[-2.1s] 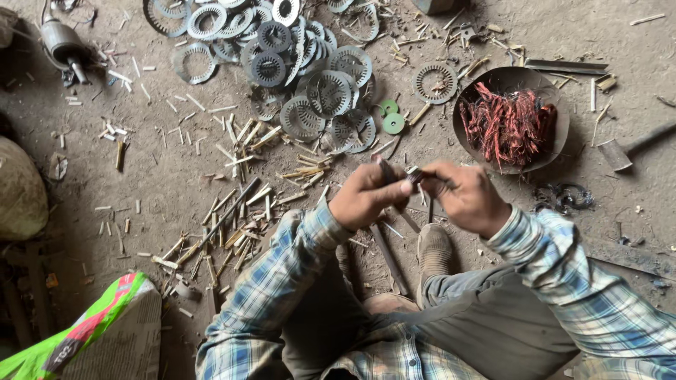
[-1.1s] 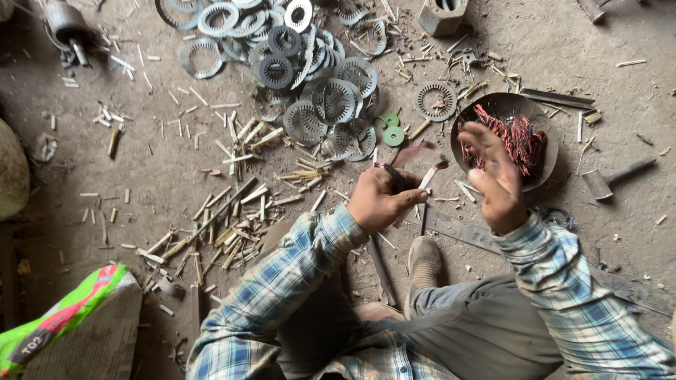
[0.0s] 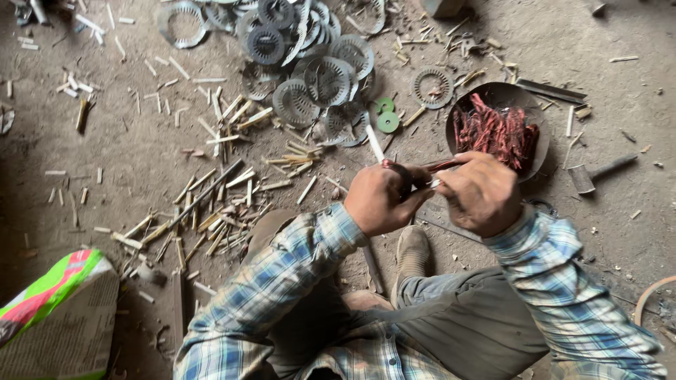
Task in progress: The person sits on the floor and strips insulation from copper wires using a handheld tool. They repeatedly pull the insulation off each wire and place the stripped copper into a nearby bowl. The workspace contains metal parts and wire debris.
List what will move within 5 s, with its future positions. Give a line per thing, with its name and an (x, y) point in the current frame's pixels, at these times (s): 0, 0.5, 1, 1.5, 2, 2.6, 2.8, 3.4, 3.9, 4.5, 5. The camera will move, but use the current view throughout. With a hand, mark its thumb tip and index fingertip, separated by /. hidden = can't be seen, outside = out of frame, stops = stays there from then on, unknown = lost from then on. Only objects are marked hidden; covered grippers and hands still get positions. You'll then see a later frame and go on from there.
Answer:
copper wire bundle with white insulation: (407, 176) (401, 172) (402, 173) (400, 174) (386, 178) (391, 184) (390, 187) (397, 162) (398, 158) (387, 155) (390, 146)
left hand: (429, 193)/(428, 182) (418, 190)/(411, 190) (422, 189)/(406, 186) (418, 188)/(414, 180) (411, 173)/(412, 173) (418, 189)/(424, 171) (420, 187)/(426, 168) (412, 159)/(422, 144) (417, 162)/(424, 146) (407, 150)/(413, 136) (407, 139)/(413, 132)
right hand: (435, 186)/(439, 171) (419, 191)/(427, 175) (418, 188)/(427, 175) (435, 176)/(437, 168) (454, 165)/(451, 164) (446, 170)/(438, 176) (430, 181)/(418, 179) (426, 179)/(417, 180) (425, 179)/(413, 182) (418, 166)/(410, 166) (412, 161)/(404, 162)

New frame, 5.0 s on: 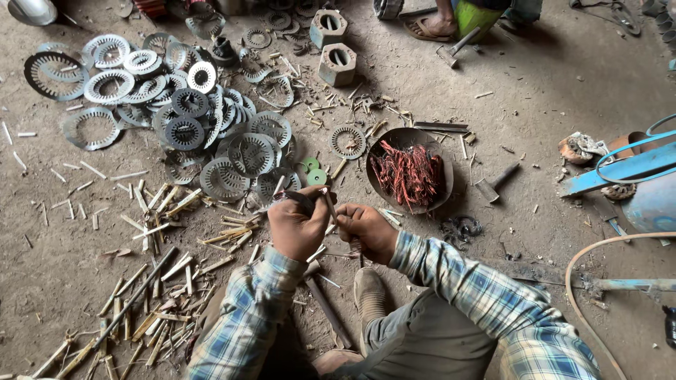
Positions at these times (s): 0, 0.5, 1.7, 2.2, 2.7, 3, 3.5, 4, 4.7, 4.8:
copper wire bundle with white insulation: (311, 205) (322, 205) (318, 210) (317, 209) (327, 209) (332, 213) (329, 213) (331, 211) (340, 215) (341, 214)
left hand: (322, 196)/(326, 189) (338, 200)/(336, 188) (334, 210)/(339, 200) (329, 206)/(335, 198) (343, 205)/(345, 192) (350, 213)/(351, 199) (345, 211)/(346, 199) (346, 211)/(349, 195) (355, 216)/(353, 200) (360, 218)/(356, 201)
right hand: (334, 213)/(329, 215) (338, 209)/(329, 208) (345, 216)/(338, 221) (346, 213)/(335, 214) (351, 204)/(344, 210) (353, 211)/(340, 214) (351, 208)/(342, 212) (353, 205)/(345, 211) (382, 191)/(375, 188) (381, 193)/(375, 188)

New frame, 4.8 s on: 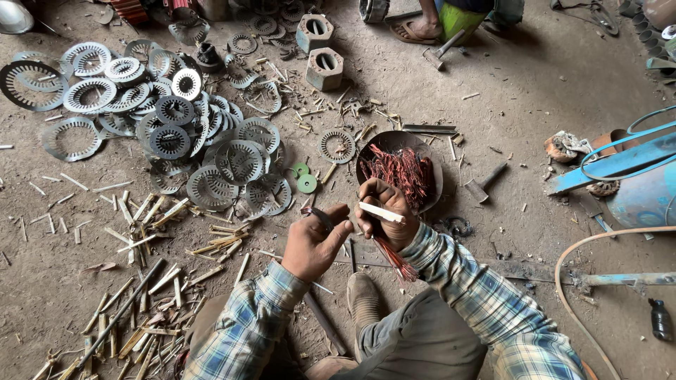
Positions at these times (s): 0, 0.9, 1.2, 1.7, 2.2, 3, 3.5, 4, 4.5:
copper wire bundle with white insulation: (330, 222) (341, 224) (342, 231) (349, 236) (340, 228) (337, 233) (334, 251) (335, 259) (347, 253)
white insulation strip: (381, 212) (370, 188) (371, 196) (387, 202) hidden hidden hidden hidden hidden
left hand: (349, 226)/(345, 208) (348, 215)/(347, 209) (350, 219)/(346, 218) (345, 220)/(355, 220) (357, 229)/(362, 225) (356, 243)/(353, 245) (354, 258)/(354, 267) (354, 272)/(351, 276) (361, 265)/(355, 264)
right hand: (369, 200)/(363, 194) (357, 215)/(341, 213) (382, 212)/(368, 195) (398, 205)/(390, 192) (374, 225)/(373, 213) (360, 248)/(360, 239) (362, 254)/(360, 252) (358, 275)/(365, 282) (372, 266)/(361, 262)

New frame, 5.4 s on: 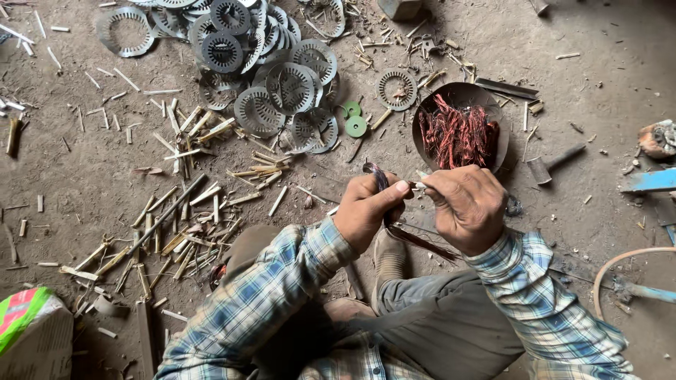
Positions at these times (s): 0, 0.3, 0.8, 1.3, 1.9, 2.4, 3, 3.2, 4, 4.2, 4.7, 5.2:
copper wire bundle with white insulation: (391, 201) (390, 200) (388, 198) (397, 195) (398, 252) (398, 252) (373, 244) (374, 244) (404, 248) (404, 249) (407, 232) (406, 223)
white insulation strip: hidden hidden hidden hidden hidden hidden (444, 242) (447, 238) (464, 224) (465, 226) (469, 212) (472, 201)
left hand: (401, 185)/(399, 200) (410, 196)/(405, 208) (408, 195)/(400, 206) (415, 213)/(411, 216) (418, 271)/(402, 284) (419, 277)/(403, 289) (387, 247)/(383, 256) (385, 250)/(382, 258) (420, 262)/(430, 247) (421, 264)/(427, 249) (411, 237)/(419, 240) (415, 229)/(421, 223)
right hand: (429, 183)/(430, 175) (428, 196)/(431, 190) (423, 201)/(421, 182) (419, 214)/(418, 203) (434, 268)/(431, 260) (442, 268)/(442, 258) (495, 228)/(467, 221) (505, 226)/(482, 217) (490, 211)/(483, 191) (491, 215)/(485, 191) (499, 207)/(500, 176) (488, 199)/(480, 182)

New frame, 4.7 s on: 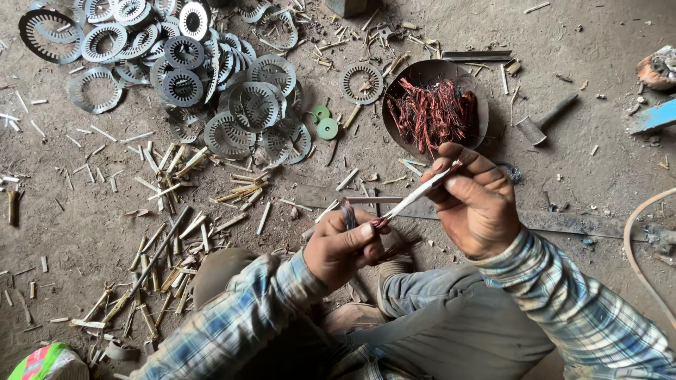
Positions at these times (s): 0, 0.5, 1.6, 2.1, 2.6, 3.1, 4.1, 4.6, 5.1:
copper wire bundle with white insulation: (364, 225) (362, 215) (367, 204) (371, 214) (356, 259) (371, 272) (343, 249) (338, 230) (349, 203)
white insulation strip: (419, 191) (422, 178) (422, 161) (430, 187) (406, 289) (414, 254) (365, 272) stops
left hand: (370, 229)/(382, 230) (372, 220)/(381, 213) (367, 201)/(378, 196) (363, 206)/(371, 221) (364, 269)/(353, 275) (371, 284)/(365, 292) (345, 258)/(335, 268) (343, 236)/(336, 247) (352, 209)/(354, 216)
right hand: (451, 180)/(445, 148) (438, 174)/(425, 158) (422, 172)/(409, 156) (421, 193)/(415, 185) (418, 292)/(405, 281) (411, 280)/(401, 271) (404, 213)/(387, 191) (408, 188)/(395, 171) (426, 150)/(420, 139)

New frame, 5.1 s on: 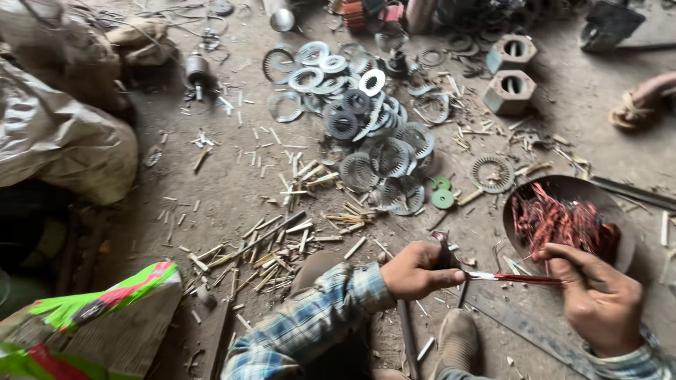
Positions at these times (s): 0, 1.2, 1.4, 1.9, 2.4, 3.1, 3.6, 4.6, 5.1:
copper wire bundle with white insulation: (459, 271) (445, 252) (447, 256) (448, 254) (443, 243) (460, 256) (480, 277) (479, 314) (440, 262)
left hand: (462, 278)/(458, 285) (461, 256)/(461, 250) (457, 263)/(458, 250) (465, 260)/(466, 261) (454, 257)/(442, 260) (462, 287)/(450, 281) (471, 315)/(457, 304) (447, 328)/(459, 321) (442, 262)/(444, 266)
right hand: (557, 260)/(553, 247) (490, 246)/(483, 236) (488, 245)/(483, 235) (483, 244)/(476, 238) (483, 261)/(481, 246) (484, 287)/(478, 275) (493, 308)/(482, 300) (468, 324)/(466, 321) (519, 246)/(508, 237)

